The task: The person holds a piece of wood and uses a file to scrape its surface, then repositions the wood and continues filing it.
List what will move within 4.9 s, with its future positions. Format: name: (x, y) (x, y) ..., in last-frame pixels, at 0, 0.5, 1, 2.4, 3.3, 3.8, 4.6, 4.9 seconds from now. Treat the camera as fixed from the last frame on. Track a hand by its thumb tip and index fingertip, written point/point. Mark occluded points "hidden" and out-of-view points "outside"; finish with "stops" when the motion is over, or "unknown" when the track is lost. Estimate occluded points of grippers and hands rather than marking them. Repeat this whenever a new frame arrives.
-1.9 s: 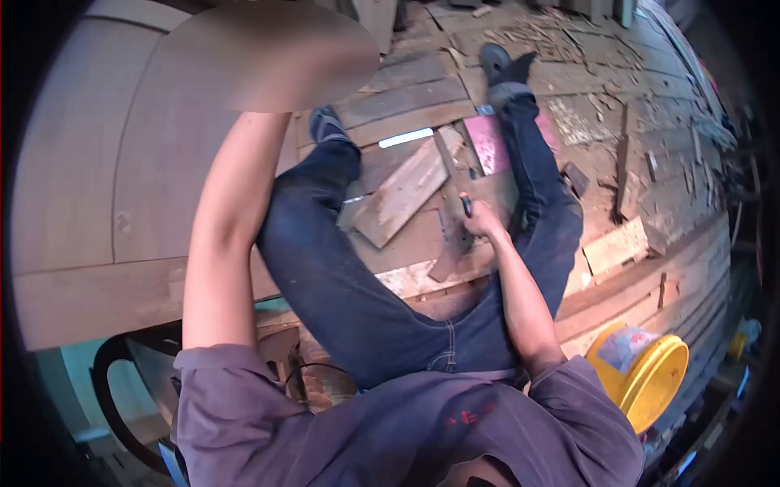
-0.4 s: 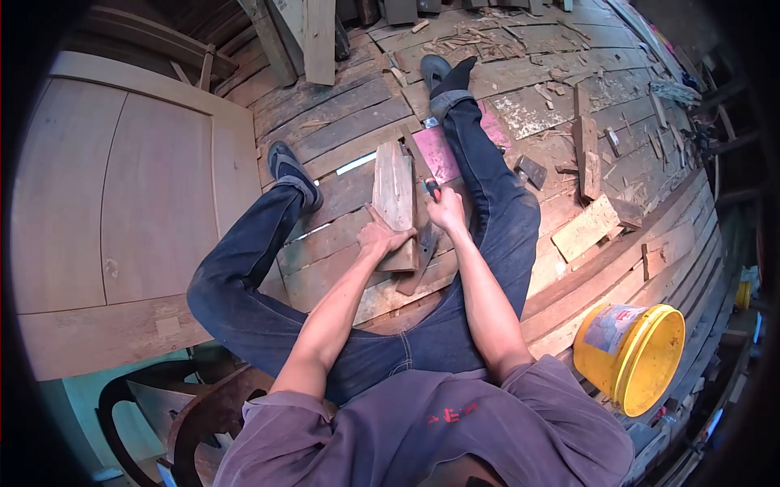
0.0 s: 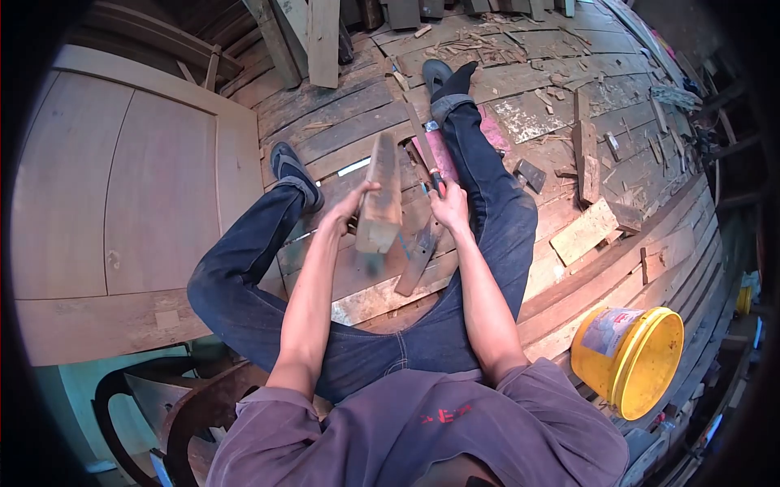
tapered pale wood block: (381, 195) (373, 185) (359, 194) (391, 188) (386, 190) (381, 185) stops
flat metal file with dark handle: (427, 166) (413, 166) (411, 166) (404, 203) (413, 216) (401, 203) (391, 189) (401, 208)
left hand: (379, 185)/(378, 208) (375, 202)/(364, 203) (357, 211)/(336, 206) (380, 221)/(357, 202) (378, 221)/(359, 202) stops
right hand: (433, 191)/(441, 184) (425, 199)/(432, 189) (422, 201)/(431, 194) (421, 230)/(433, 226) (428, 239)/(441, 236) (421, 232)/(431, 229) (396, 209)/(412, 205) (406, 232)/(427, 226)

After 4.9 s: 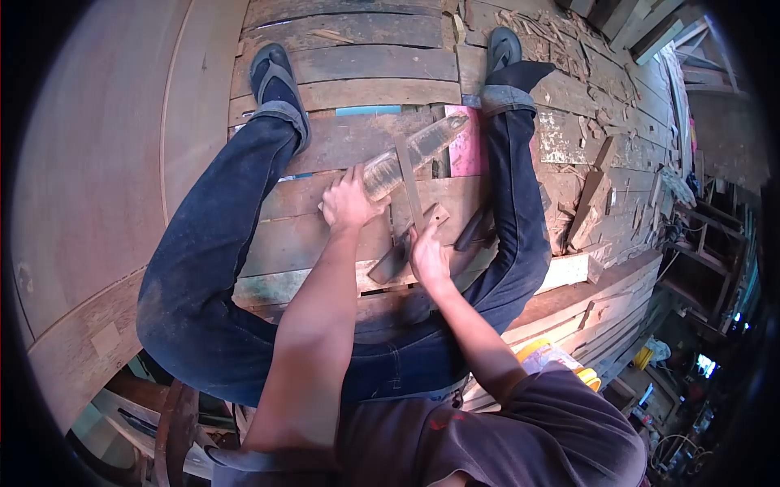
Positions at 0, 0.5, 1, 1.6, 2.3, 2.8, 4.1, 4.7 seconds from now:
flat metal file with dark handle: (412, 195) (413, 168) (424, 184) (407, 156) (417, 182) (413, 150) (431, 178) (403, 188)
right hand: (412, 230)/(433, 226) (413, 206)/(428, 208) (434, 235)/(437, 198) (408, 203)/(416, 168) (419, 232)/(426, 199) (414, 198)/(423, 160) (440, 215)/(439, 217) (414, 215)/(424, 207)

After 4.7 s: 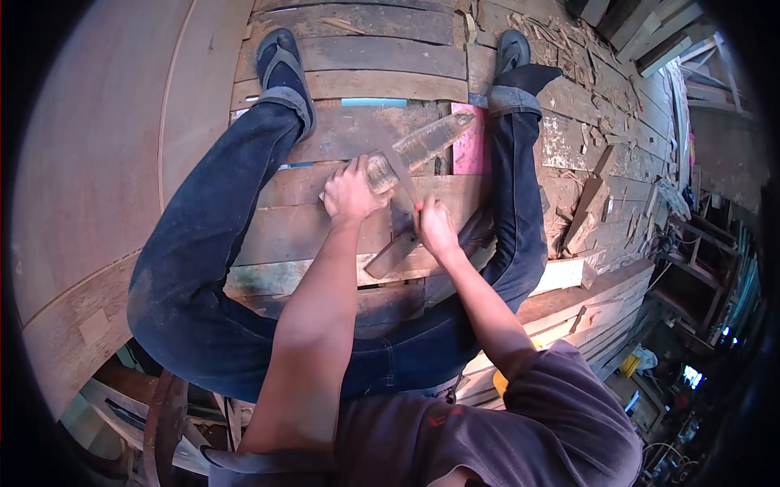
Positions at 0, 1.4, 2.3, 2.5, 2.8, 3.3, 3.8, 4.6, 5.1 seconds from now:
tapered pale wood block: (406, 155) (405, 150) (399, 158) (411, 161) (413, 173) (424, 184) (420, 162) (413, 164) (414, 162)
flat metal file with dark handle: (406, 183) (414, 188) (453, 174) (458, 168) (471, 170) (469, 178) (411, 189) (414, 197) (412, 174)
left hand: (386, 193)/(365, 162) (385, 188)/(365, 158) (389, 191)/(362, 161) (394, 199)/(371, 167) (402, 204)/(378, 172) (400, 231)/(373, 182) (385, 202)/(366, 151) stops
right hand: (416, 211)/(426, 203) (424, 214)/(434, 207) (451, 213)/(452, 210) (456, 213)/(457, 206) (465, 213)/(468, 206) (465, 214)/(468, 210) (418, 220)/(423, 220) (419, 240)/(423, 230) (413, 215)/(422, 204)

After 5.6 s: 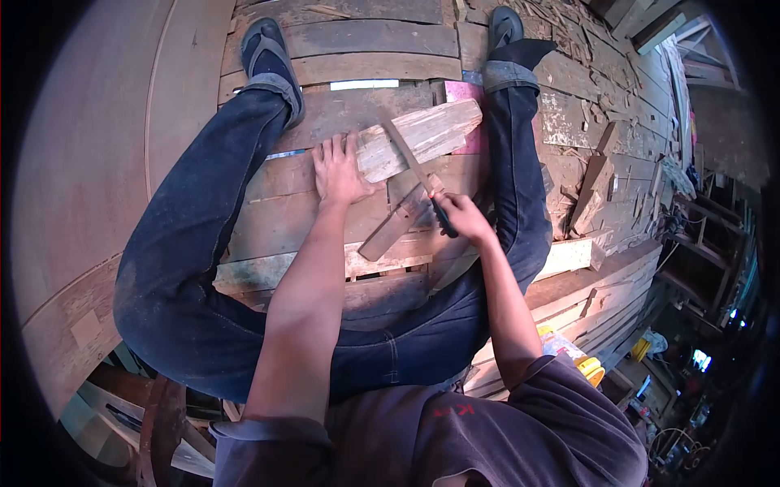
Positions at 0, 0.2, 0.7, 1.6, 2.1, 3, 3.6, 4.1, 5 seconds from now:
tapered pale wood block: (406, 141) (406, 140) (408, 137) (406, 136) (405, 134) (406, 133) (407, 130) (406, 129) (393, 113)
flat metal file with dark handle: (417, 170) (411, 167) (404, 157) (407, 156) (405, 154) (412, 170) (402, 139) (400, 132) (394, 128)
left hand: (377, 184)/(354, 129) (377, 185)/(354, 131) (380, 181)/(353, 130) (380, 180)/(352, 128) (381, 179)/(351, 127) (381, 176)/(348, 124) (383, 176)/(351, 121) (380, 175)/(351, 123) (360, 154)/(342, 98)
right hand: (435, 194)/(433, 210) (425, 209)/(438, 204) (421, 207)/(434, 201) (422, 202)/(429, 202) (421, 200)/(426, 200) (427, 211)/(431, 212) (415, 180)/(420, 180) (405, 176)/(417, 173) (398, 174)/(409, 170)

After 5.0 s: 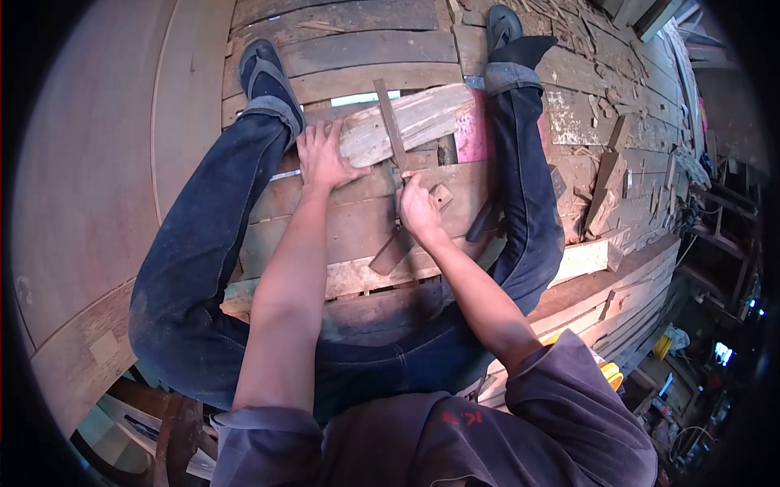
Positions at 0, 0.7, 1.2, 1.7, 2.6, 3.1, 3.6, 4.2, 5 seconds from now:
flat metal file with dark handle: (396, 141) (392, 138) (382, 128) (390, 136) (413, 145) (421, 156) (411, 168) (402, 143) (416, 172)
right hand: (403, 188)/(414, 182) (402, 176)/(409, 178) (396, 165)/(400, 166) (402, 178)/(408, 174) (422, 189)/(434, 183) (433, 196)/(441, 195) (423, 209)/(432, 212) (417, 188)/(427, 179) (433, 212)/(441, 213)

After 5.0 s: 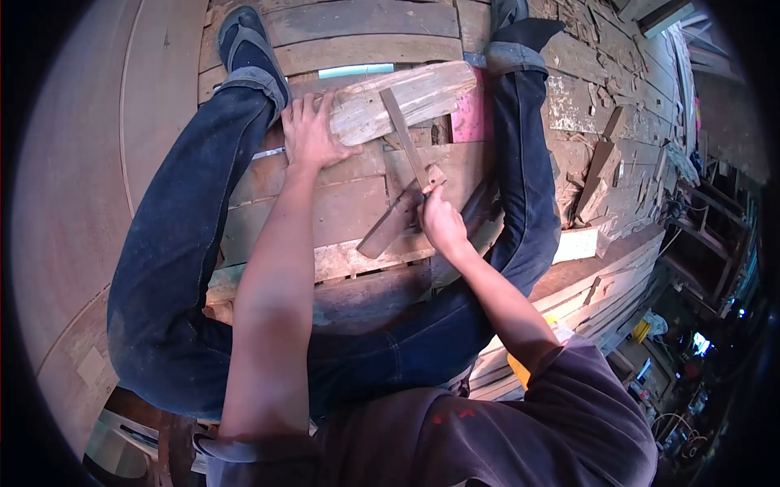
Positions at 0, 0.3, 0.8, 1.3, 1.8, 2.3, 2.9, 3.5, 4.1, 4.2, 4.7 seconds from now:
flat metal file with dark handle: (409, 151) (388, 94) (391, 91) (397, 94) (402, 108) (413, 133) (417, 126) (404, 93) (426, 125) (424, 123) (418, 112)
right hand: (427, 194)/(434, 195) (404, 131)/(411, 133) (406, 125)/(410, 131) (412, 133)/(418, 140) (419, 149)/(423, 152) (426, 173)/(431, 178) (432, 167)/(436, 169) (422, 129)/(422, 138) (444, 172)/(446, 167) (440, 168)/(444, 163) (432, 153)/(437, 155)

